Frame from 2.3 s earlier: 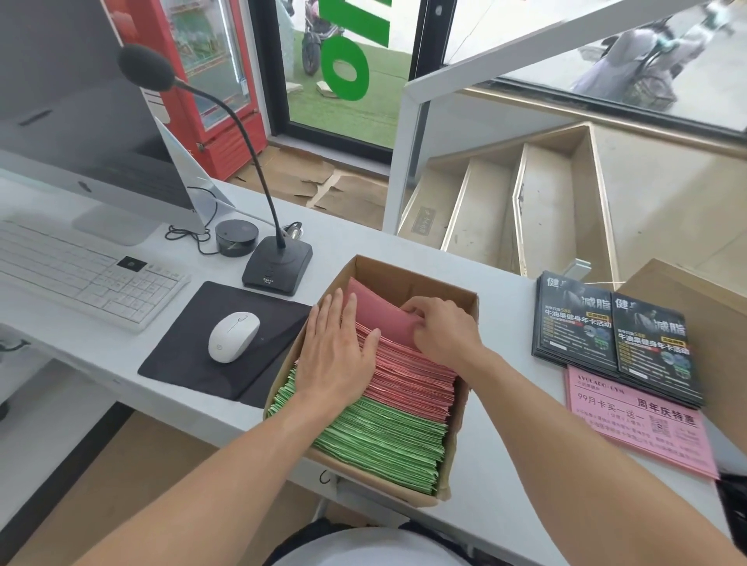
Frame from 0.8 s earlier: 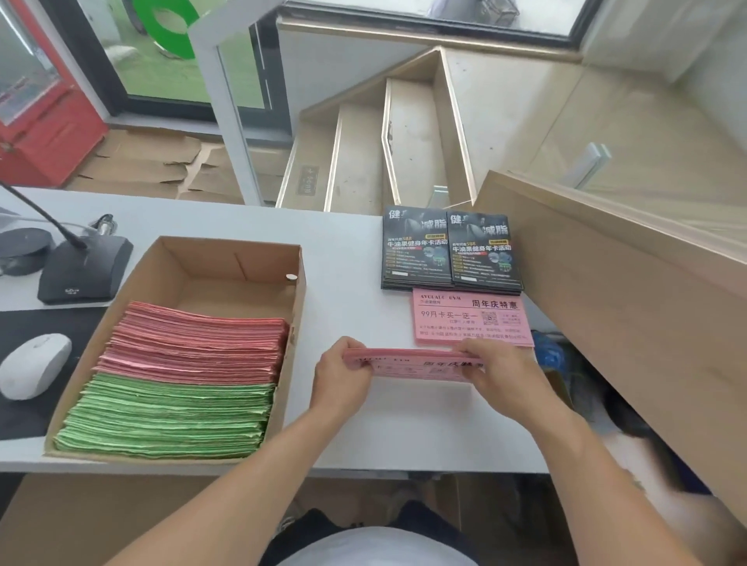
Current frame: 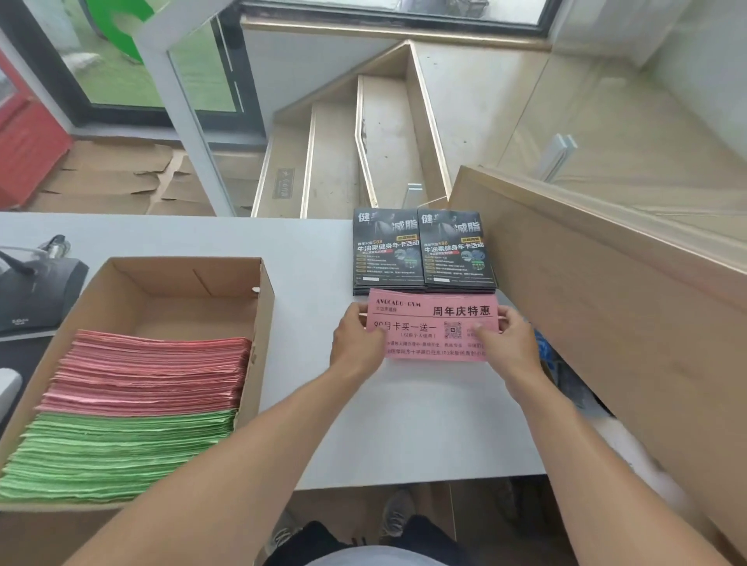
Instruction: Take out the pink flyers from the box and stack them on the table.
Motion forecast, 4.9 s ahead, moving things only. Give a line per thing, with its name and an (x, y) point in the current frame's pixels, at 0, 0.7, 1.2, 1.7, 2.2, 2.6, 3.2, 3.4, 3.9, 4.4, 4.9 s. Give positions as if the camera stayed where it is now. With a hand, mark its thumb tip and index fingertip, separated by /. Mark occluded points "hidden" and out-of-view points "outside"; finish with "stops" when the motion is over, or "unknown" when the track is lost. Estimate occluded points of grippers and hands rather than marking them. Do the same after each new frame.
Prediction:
bunch of pink flyers: hidden hidden hidden hidden hidden (156, 320) (144, 328) (140, 328) (150, 324) (149, 323) (218, 328)
left hand: (378, 328)/(377, 312) (397, 346)/(394, 328) (387, 329)/(364, 293) (132, 347)/(134, 325) (136, 354)/(124, 324) (132, 351)/(99, 313) (132, 350)/(127, 327) (131, 351)/(127, 326) (131, 352)/(127, 323) (108, 349)/(104, 326) (194, 264)/(227, 291)
right hand: (474, 326)/(480, 312) (488, 343)/(486, 316) (452, 316)/(443, 281) (184, 337)/(178, 323) (160, 341)/(168, 346) (180, 313)/(181, 314) (162, 345)/(173, 334) (165, 337)/(170, 332) (184, 326)/(174, 328) (199, 321)/(171, 316) (246, 271)/(212, 261)

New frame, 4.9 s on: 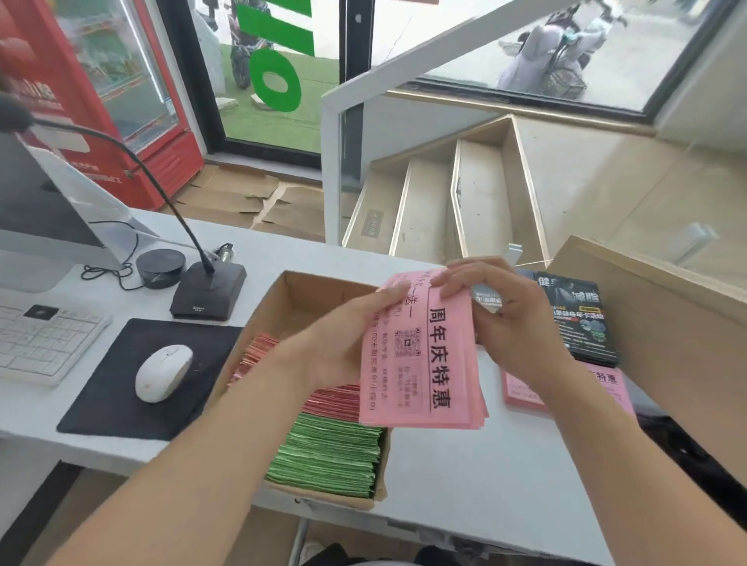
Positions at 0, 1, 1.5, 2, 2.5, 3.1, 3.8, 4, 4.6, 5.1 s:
bunch of pink flyers: (423, 350) (549, 432) (569, 389) (561, 381) (568, 379) (577, 379) stops
bunch of pink flyers: hidden hidden hidden hidden hidden hidden hidden hidden (312, 322) (449, 345)
left hand: (413, 292)/(428, 319) (496, 430)/(500, 424) (507, 385)/(507, 368) (537, 406)/(522, 373) (525, 402)/(524, 366) (318, 338)/(315, 317) (307, 344)/(305, 314) (305, 344)/(305, 313) (275, 322)/(260, 294) (435, 328)/(445, 318)
right hand: (447, 306)/(444, 294) (595, 445)/(591, 440) (620, 396)/(625, 378) (613, 405)/(621, 380) (613, 417)/(609, 388) (348, 356)/(342, 348) (329, 359)/(332, 362) (329, 357)/(330, 362) (347, 328)/(335, 325) (487, 314)/(480, 290)

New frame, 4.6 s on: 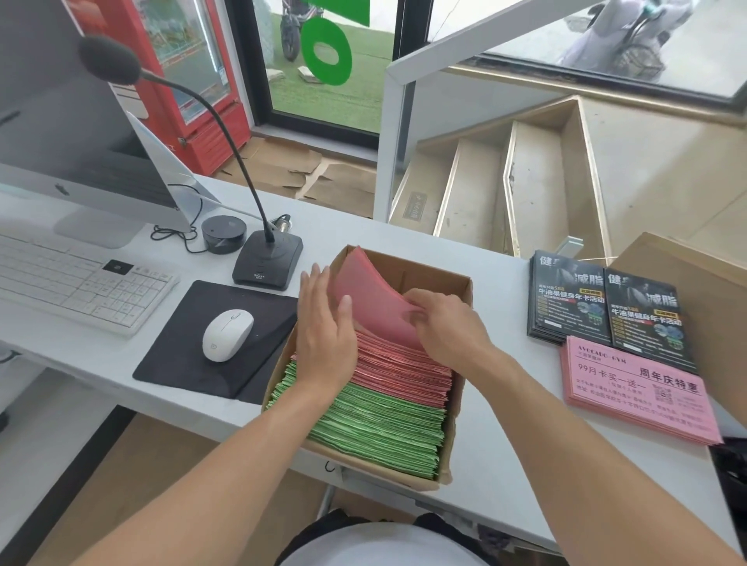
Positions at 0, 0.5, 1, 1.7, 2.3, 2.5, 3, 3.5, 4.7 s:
bunch of pink flyers: (376, 299) (530, 336) (613, 356) (634, 435) (666, 397) (632, 436) (634, 433) (645, 382) (649, 388)
left hand: (343, 295)/(327, 266) (514, 317)/(523, 307) (607, 356)/(621, 342) (566, 418)/(576, 402) (574, 392)/(580, 382) (558, 425)/(564, 404) (557, 415)/(572, 403) (603, 382)/(562, 345) (352, 319)/(356, 302)
right hand: (412, 308)/(398, 304) (575, 306)/(568, 280) (648, 421)/(652, 397) (670, 470)/(682, 446) (711, 424)/(730, 404) (673, 463)/(676, 440) (681, 453)/(682, 426) (711, 401)/(721, 373) (409, 339)/(400, 334)

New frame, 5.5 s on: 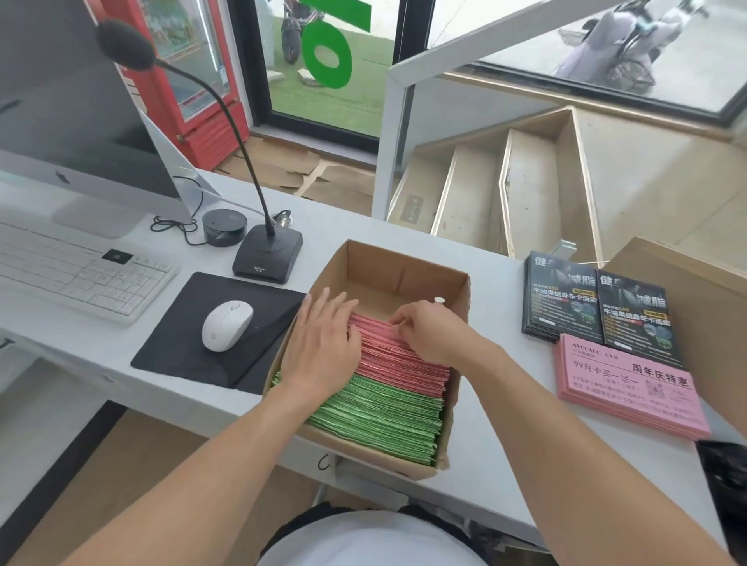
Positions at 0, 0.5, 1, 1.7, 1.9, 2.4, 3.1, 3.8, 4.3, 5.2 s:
bunch of pink flyers: hidden (368, 301) (514, 342) (663, 434) (647, 459) (648, 459) (641, 454) (649, 460) stops
left hand: (353, 321)/(353, 291) (338, 292)/(322, 266) (502, 312)/(510, 319) (585, 420)/(586, 413) (568, 446)/(572, 440) (571, 441)/(580, 420) (573, 460)/(584, 409) (417, 330)/(416, 304) (354, 322)/(352, 282) (312, 281)/(319, 269)
right hand: (397, 324)/(390, 329) (420, 306)/(400, 293) (544, 317)/(544, 289) (725, 463)/(701, 431) (692, 483)/(684, 470) (687, 481)/(689, 465) (663, 494)/(675, 463) (466, 352)/(455, 338) (379, 335)/(383, 343) (448, 301)/(425, 286)

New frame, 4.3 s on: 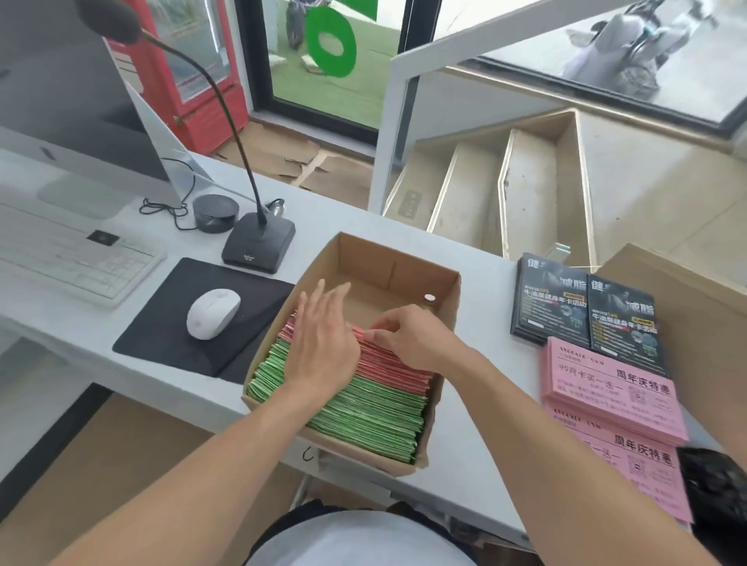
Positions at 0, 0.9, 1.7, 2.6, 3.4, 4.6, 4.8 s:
bunch of pink flyers: hidden (381, 286) (567, 362) (569, 501) (585, 503) (626, 465) (649, 467)
left hand: (340, 316)/(341, 275) (297, 272)/(307, 260) (543, 351)/(546, 334) (482, 471)/(506, 457) (501, 462)/(516, 447) (563, 474)/(565, 442) (580, 465)/(555, 400)
right hand: (365, 330)/(369, 338) (436, 299)/(413, 283) (590, 418)/(587, 395) (598, 528)/(604, 514) (611, 515)/(618, 493) (655, 514)/(665, 482) (656, 485)/(658, 448)

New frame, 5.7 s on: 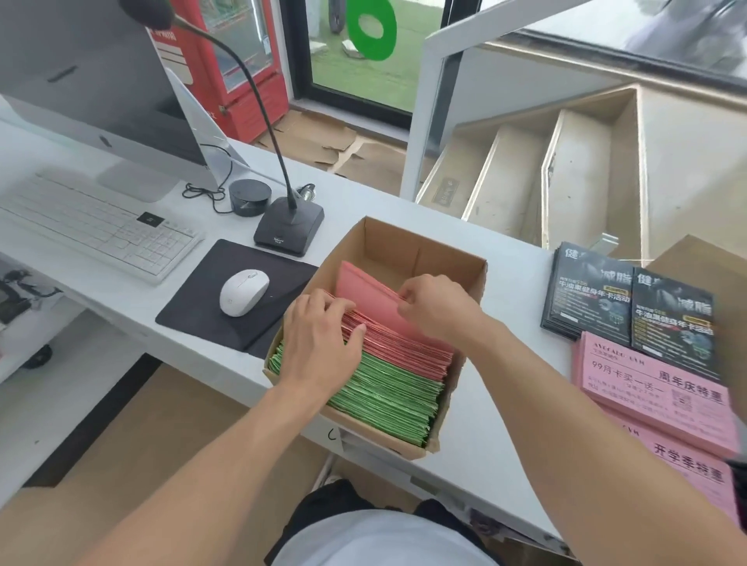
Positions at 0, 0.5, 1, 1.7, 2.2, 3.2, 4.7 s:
bunch of pink flyers: (376, 298) (383, 290) (555, 395) (634, 508) (670, 486) (668, 467) (668, 467)
left hand: (362, 322)/(350, 305) (324, 284)/(336, 289) (538, 344)/(546, 346) (554, 485)/(557, 474) (587, 456)/(590, 436) (605, 464)/(575, 391) (336, 291)/(325, 263)
right hand: (402, 304)/(398, 311) (429, 301)/(414, 290) (594, 353)/(603, 313) (689, 547)/(681, 518) (732, 516)/outside (674, 448)/(683, 421) (414, 311)/(394, 300)

